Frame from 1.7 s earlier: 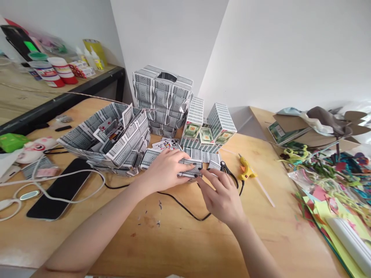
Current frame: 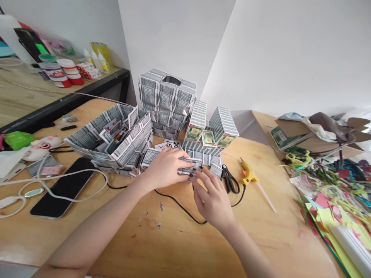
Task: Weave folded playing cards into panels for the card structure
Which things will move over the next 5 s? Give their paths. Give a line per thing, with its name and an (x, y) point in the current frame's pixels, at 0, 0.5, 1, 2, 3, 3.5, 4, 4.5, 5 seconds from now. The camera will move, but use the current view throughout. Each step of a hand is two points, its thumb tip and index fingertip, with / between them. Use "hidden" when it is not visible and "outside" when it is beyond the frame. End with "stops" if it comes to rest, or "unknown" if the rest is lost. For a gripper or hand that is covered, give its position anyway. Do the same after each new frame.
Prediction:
empty woven playing-card tray: (173, 164) (172, 163) (170, 161) (182, 178) (184, 183) (186, 184) (191, 180) (196, 185) (197, 186)
left hand: (190, 175)/(195, 167) (190, 176)/(194, 167) (187, 172)/(192, 163) (164, 137)/(164, 149) (170, 149)/(170, 150) (162, 189)/(176, 172) (189, 195)/(182, 200) (191, 195)/(191, 196) (199, 190)/(204, 185)
right hand: (199, 189)/(190, 180) (192, 189)/(185, 179) (203, 186)/(196, 173) (210, 185)/(208, 169) (241, 186)/(241, 182) (243, 179)/(245, 184) unknown

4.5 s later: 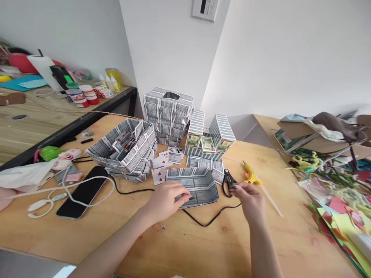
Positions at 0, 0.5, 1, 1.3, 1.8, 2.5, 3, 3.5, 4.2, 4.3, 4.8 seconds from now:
empty woven playing-card tray: (192, 186) (191, 186) (191, 186) (191, 186) (191, 186) (191, 186) (191, 186) (189, 187) (189, 188) (189, 188) (192, 195)
left hand: (190, 196)/(191, 198) (196, 191)/(201, 187) (192, 189)/(199, 189) (193, 194)/(195, 197) (179, 167)/(181, 161) (165, 166)/(169, 165) (162, 168)/(167, 164) (161, 174)/(171, 167) stops
right hand: (234, 186)/(236, 187) (210, 186)/(203, 188) (203, 191)/(198, 188) (200, 197)/(194, 195) (213, 194)/(214, 200) (246, 186)/(247, 182) (241, 184)/(245, 186) (246, 183)/(246, 182) (209, 183)/(209, 170) (210, 185)/(209, 172) (214, 189)/(210, 176)

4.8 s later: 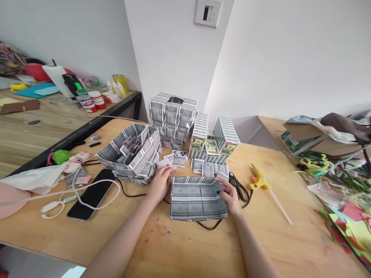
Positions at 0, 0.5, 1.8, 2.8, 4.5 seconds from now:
empty woven playing-card tray: (197, 198) (195, 205) (192, 208) stops
left hand: (168, 178)/(174, 168) (168, 176)/(174, 172) (180, 181)/(182, 178) (178, 180)/(180, 178) (161, 176)/(168, 176)
right hand: (219, 193)/(215, 179) (217, 185)/(214, 187) (186, 183)/(180, 178) (185, 180)/(180, 179) (199, 172)/(196, 172)

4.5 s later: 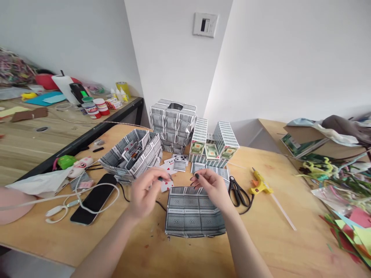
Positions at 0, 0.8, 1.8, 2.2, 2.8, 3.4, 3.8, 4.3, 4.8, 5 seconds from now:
empty woven playing-card tray: (194, 212) (195, 211) (198, 192) (205, 204) (205, 204) (205, 204) (198, 205) (226, 134) (219, 129) (219, 129)
red hearts playing card: (166, 184) (166, 184) (166, 184) (166, 184) (167, 172) (174, 169) (174, 172) stops
folded gray card square: hidden hidden (213, 172) (217, 169) (218, 185) (208, 181) (205, 183) (203, 185) stops
left hand: (161, 181)/(168, 181) (134, 143)/(131, 143) (157, 159)/(158, 147) (162, 182)/(165, 172) (167, 186)/(171, 177) (172, 179)/(173, 177) (171, 183)/(175, 180) (171, 184)/(175, 182) (173, 185)/(175, 178) (175, 184)/(173, 171)
right hand: (198, 176)/(196, 177) (204, 191)/(202, 185) (212, 175)/(212, 176) (218, 171)/(217, 172) (220, 186)/(225, 190) (215, 181)/(210, 179) (218, 194)/(216, 198) (248, 132)/(247, 133) unknown

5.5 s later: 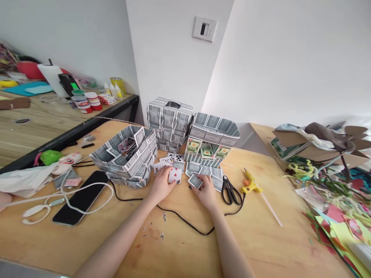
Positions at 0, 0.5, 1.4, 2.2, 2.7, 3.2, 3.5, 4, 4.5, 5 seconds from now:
woven card basket of spare cards: (125, 152) (125, 152) (125, 152) (126, 152) (147, 159) (187, 190) (186, 191) (184, 191) (184, 196) (184, 193)
red hearts playing card: (175, 175) (178, 178) (177, 187) (177, 187) (177, 187) hidden hidden hidden hidden hidden
folded gray card square: (195, 181) (203, 176) (203, 178) (201, 176) (197, 178) hidden hidden hidden hidden hidden
card strip with ace of hearts: hidden hidden hidden hidden (154, 147) (185, 201) (184, 203) (185, 202) (187, 218) (182, 194)
left hand: (174, 181)/(174, 168) (175, 177)/(175, 179) (190, 154)/(195, 146) (137, 165)/(130, 164) (140, 187)/(139, 193) (164, 204)/(168, 206) (171, 196)/(182, 188) (188, 198)/(189, 185) (190, 209)/(193, 203) (189, 208)/(194, 207)
right hand: (194, 186)/(197, 177) (201, 179)/(206, 173) (199, 180)/(207, 177) (197, 179)/(203, 173) (205, 177)/(208, 173) (212, 180)/(206, 167) (208, 181)/(202, 168) stops

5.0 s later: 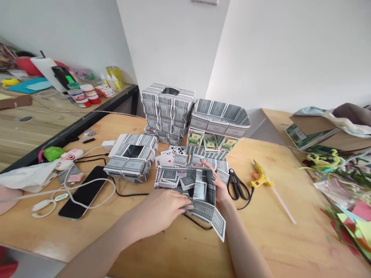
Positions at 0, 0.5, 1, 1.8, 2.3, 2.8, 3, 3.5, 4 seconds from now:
card strip with ace of hearts: (180, 193) (174, 167) (166, 164) (206, 210) (211, 213) (207, 205) (208, 205) (211, 209) (182, 170)
left hand: (188, 209)/(195, 206) (164, 165)/(175, 159) (148, 162)/(159, 156) (170, 189)/(179, 186) (173, 176)/(175, 174) (168, 161)/(171, 165) (169, 162)/(172, 163) (202, 214)/(208, 194) (176, 177)/(177, 178)

